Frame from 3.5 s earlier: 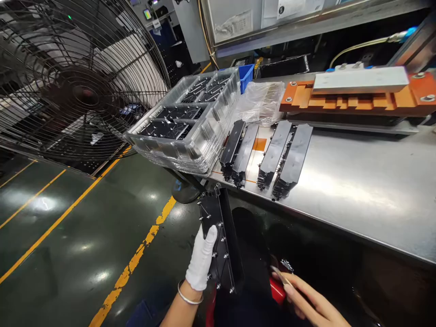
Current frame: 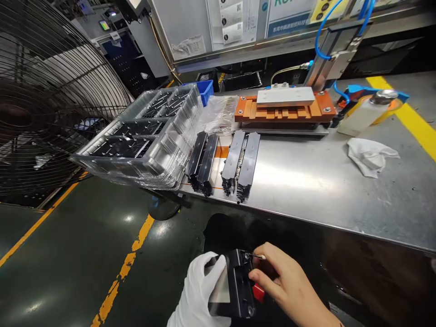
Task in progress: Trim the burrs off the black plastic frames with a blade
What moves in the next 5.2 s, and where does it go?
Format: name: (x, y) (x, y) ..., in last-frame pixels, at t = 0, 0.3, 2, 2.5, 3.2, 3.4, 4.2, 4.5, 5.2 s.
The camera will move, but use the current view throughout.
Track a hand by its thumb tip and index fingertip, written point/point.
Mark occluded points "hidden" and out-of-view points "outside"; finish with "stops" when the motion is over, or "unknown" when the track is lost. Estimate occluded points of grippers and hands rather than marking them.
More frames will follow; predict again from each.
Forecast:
black plastic frame: (230, 284) (231, 282) (224, 271) (215, 263) (200, 262) (200, 263) (203, 264) (206, 270) (204, 263)
metal utility knife: (259, 257) (258, 261) hidden (258, 266) (249, 299) (253, 305) (267, 263) (263, 266) (261, 303)
left hand: (218, 294)/(218, 258) (216, 291)/(220, 256) (215, 286)/(216, 251) (203, 279)/(215, 245) (199, 260)/(220, 241) (200, 261)/(221, 242) (196, 273)/(225, 250) (201, 284)/(225, 260) (198, 273)/(223, 248)

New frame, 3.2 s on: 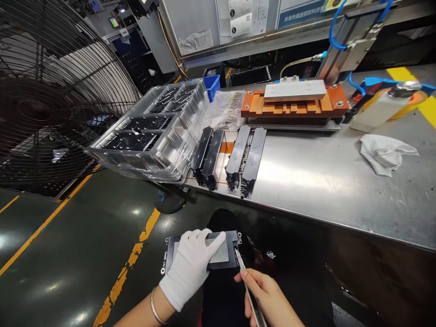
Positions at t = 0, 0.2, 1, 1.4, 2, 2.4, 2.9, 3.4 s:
black plastic frame: (203, 252) (203, 252) (206, 254) (209, 259) (207, 253) (206, 252) (207, 238) (212, 260)
metal utility knife: (249, 289) (253, 294) (268, 256) (264, 259) (261, 293) (263, 290) (245, 284) (250, 268)
left hand: (202, 250)/(222, 233) (203, 250)/(224, 234) (199, 261)/(227, 241) (203, 271)/(227, 251) (201, 262)/(225, 240) (202, 261)/(223, 235) (201, 248)/(210, 236) (213, 267)/(225, 266)
right hand: (240, 266)/(234, 281) (244, 262)/(231, 278) (257, 260)/(247, 246) (255, 268)/(245, 251) (246, 268)/(242, 282) (250, 265)/(245, 278) (248, 260)/(239, 266) (233, 293)/(248, 280)

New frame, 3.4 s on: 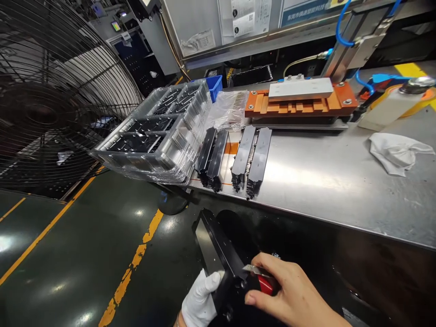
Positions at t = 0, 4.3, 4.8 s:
black plastic frame: (219, 263) (181, 260) hidden
metal utility knife: (259, 272) (250, 286) (251, 287)
left hand: (220, 270)/(233, 269) (215, 245)/(228, 251) unknown
right hand: (242, 298)/(257, 284) (240, 263)/(229, 270) (237, 264)/(229, 274)

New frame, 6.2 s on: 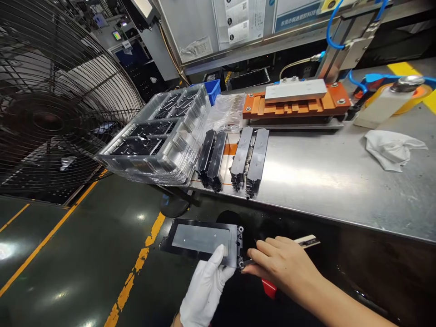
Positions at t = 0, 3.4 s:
black plastic frame: (203, 242) (273, 160)
left hand: (224, 246)/(227, 244) outside

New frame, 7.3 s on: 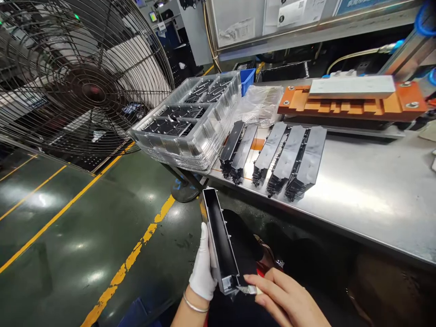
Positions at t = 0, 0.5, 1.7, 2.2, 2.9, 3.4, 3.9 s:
black plastic frame: (219, 241) (220, 241) (236, 268) (239, 275) (223, 276) (230, 271) (230, 271)
metal utility knife: (252, 290) (252, 279) (254, 257) (259, 255) (281, 235) (249, 283) (280, 283)
left hand: (208, 223)/(225, 225) (206, 225)/(220, 224) (230, 241)/(251, 254) (233, 258)/(246, 263) (211, 265)/(226, 276) (221, 255)/(236, 256) (223, 252)/(238, 273)
right hand: (259, 298)/(246, 281) (256, 289)/(245, 271) (260, 266)/(249, 252) (266, 261)/(256, 247) (289, 239)/(281, 242) (254, 277)/(251, 284) (263, 288)/(277, 302)

